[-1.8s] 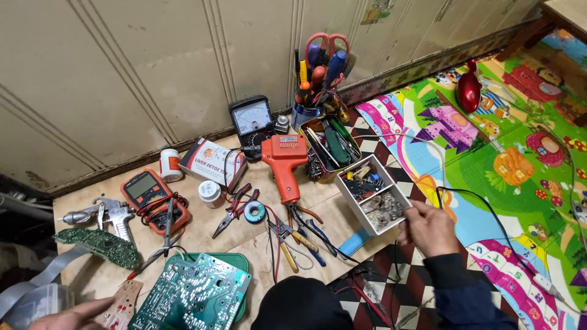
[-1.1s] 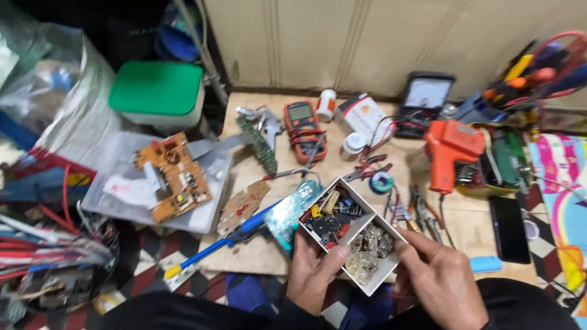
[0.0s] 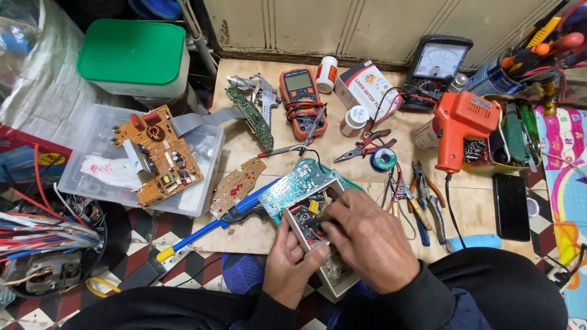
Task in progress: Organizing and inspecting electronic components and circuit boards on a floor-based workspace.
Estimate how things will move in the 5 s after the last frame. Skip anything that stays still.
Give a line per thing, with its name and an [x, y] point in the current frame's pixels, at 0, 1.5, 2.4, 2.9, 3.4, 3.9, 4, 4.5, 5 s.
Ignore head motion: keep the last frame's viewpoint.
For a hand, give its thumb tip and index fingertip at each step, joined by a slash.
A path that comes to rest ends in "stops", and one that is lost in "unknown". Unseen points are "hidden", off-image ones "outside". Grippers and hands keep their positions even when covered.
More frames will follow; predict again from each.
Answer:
white two-compartment parts box: [327, 238] [339, 246] [343, 246] [347, 244] [346, 243] [343, 241] stops
left hand: [321, 253]/[290, 210] [334, 265]/[305, 218] [338, 265]/[309, 220] [333, 261]/[306, 217] [331, 258]/[304, 215] stops
right hand: [330, 228]/[333, 222] [336, 239]/[322, 218] [343, 236]/[346, 231] [363, 217]/[352, 204] [363, 223]/[354, 209] [359, 221]/[350, 206] [354, 226]/[350, 203] [346, 234]/[343, 207] [355, 221]/[347, 207]

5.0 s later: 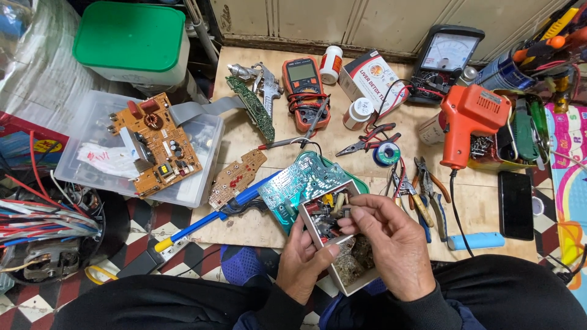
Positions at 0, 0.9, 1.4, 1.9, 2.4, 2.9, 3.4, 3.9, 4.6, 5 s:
white two-compartment parts box: [343, 237] [345, 241] [349, 241] [345, 240] [347, 234] [360, 238] [362, 234] [358, 235] [351, 234] [351, 233]
small dark gray block component: [348, 213] [357, 213] [370, 211] [355, 211] hidden hidden hidden hidden hidden hidden
left hand: [332, 251]/[305, 209] [331, 257]/[324, 210] [334, 261]/[328, 209] [331, 258]/[324, 207] [328, 253]/[320, 209] [350, 235]/[345, 207] [341, 227]/[334, 218] [330, 228]/[333, 222] [319, 234]/[309, 233] [324, 231]/[308, 235]
right hand: [358, 216]/[351, 201] [365, 221]/[360, 206] [384, 214]/[381, 200] [363, 218]/[359, 200] [381, 231]/[374, 211] [395, 233]/[381, 218] [393, 227]/[382, 212] [389, 228]/[376, 212] stops

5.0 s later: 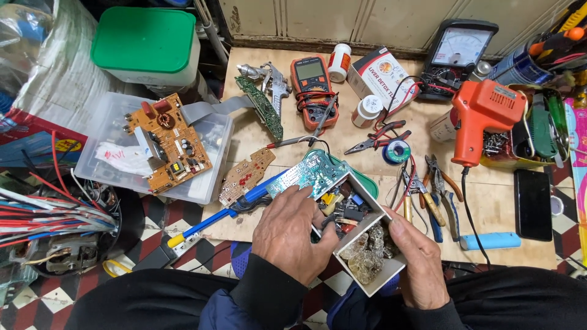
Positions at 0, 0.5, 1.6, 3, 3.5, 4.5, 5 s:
white two-compartment parts box: [359, 233] [355, 237] [353, 242] [383, 219] [375, 226] [369, 228] [368, 228]
left hand: [331, 230]/[315, 234] [348, 227]/[341, 206] [339, 229]/[333, 220] [311, 206]/[310, 196] [343, 191]/[343, 177] [312, 179]/[304, 180] [367, 198]/[361, 192]
right hand: [393, 228]/[380, 210] [388, 230]/[374, 213] [381, 231]/[364, 216] [427, 224]/[416, 212] [417, 226]/[403, 212] [411, 227]/[394, 211] [409, 227]/[391, 210]

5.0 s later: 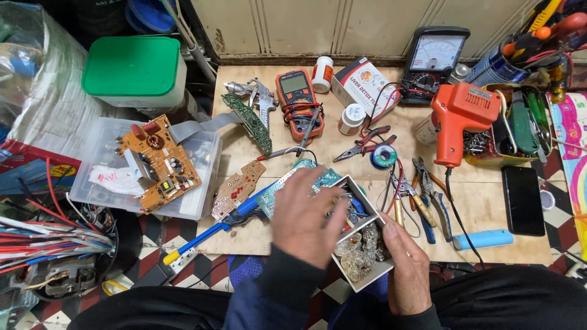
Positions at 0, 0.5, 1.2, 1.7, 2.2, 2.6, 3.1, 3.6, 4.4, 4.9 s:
white two-compartment parts box: [352, 233] [352, 236] [356, 233] [357, 237] [358, 242] [353, 238] [352, 239] [355, 237] [344, 245] [347, 241]
left hand: [345, 204]/[339, 198] [354, 218]/[347, 204] [301, 202]/[290, 191] [346, 231]/[337, 236] [351, 225]/[346, 224] [335, 223]/[341, 217] [342, 220]/[334, 221] [337, 230]/[339, 219] [338, 224]/[328, 224] [333, 228]/[326, 226]
right hand: [390, 230]/[375, 214] [386, 233]/[371, 216] [399, 233]/[381, 214] [397, 234]/[380, 216] [396, 236]/[377, 219] [389, 233]/[374, 216] [388, 233]/[371, 218] [392, 231]/[376, 216] [374, 237]/[359, 221] [380, 233]/[366, 219]

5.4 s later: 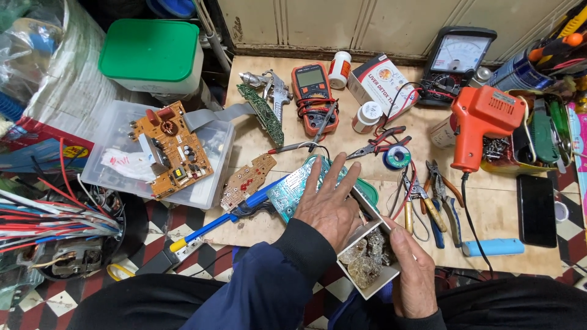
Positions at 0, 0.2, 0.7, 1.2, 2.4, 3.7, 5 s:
white two-compartment parts box: [361, 239] [360, 237] [368, 233] [371, 234] [367, 239] [381, 233] [374, 235]
small red capacitor: hidden hidden [311, 201] hidden hidden [330, 211] [330, 211]
left hand: [360, 220]/[346, 215] [373, 210]/[360, 213] [305, 196]/[298, 199] [359, 232]/[339, 218] [333, 224]/[337, 207] [316, 208]/[309, 207] [347, 219]/[347, 216]
right hand: [396, 234]/[380, 219] [399, 232]/[381, 217] [412, 234]/[393, 216] [414, 236]/[395, 218] [407, 240]/[386, 221] [434, 240]/[407, 220] [417, 239]/[395, 219]

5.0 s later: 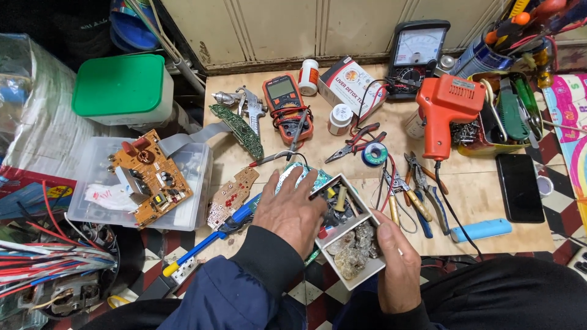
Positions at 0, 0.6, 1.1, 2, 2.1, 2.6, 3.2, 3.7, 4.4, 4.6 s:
small red capacitor: hidden hidden hidden hidden hidden [286, 200] [300, 193] stops
small yellow component: [331, 192] [331, 192] [331, 192] [331, 192] [331, 192] [331, 192] [331, 192] [303, 191] [271, 189] hidden
left hand: [317, 220]/[319, 217] [322, 238]/[314, 233] [323, 238]/[312, 224] [320, 243]/[313, 229] [335, 238]/[315, 230] [279, 204]/[275, 207] [313, 226]/[309, 205] [330, 204]/[320, 193] [275, 200]/[272, 195] [291, 213]/[286, 208]

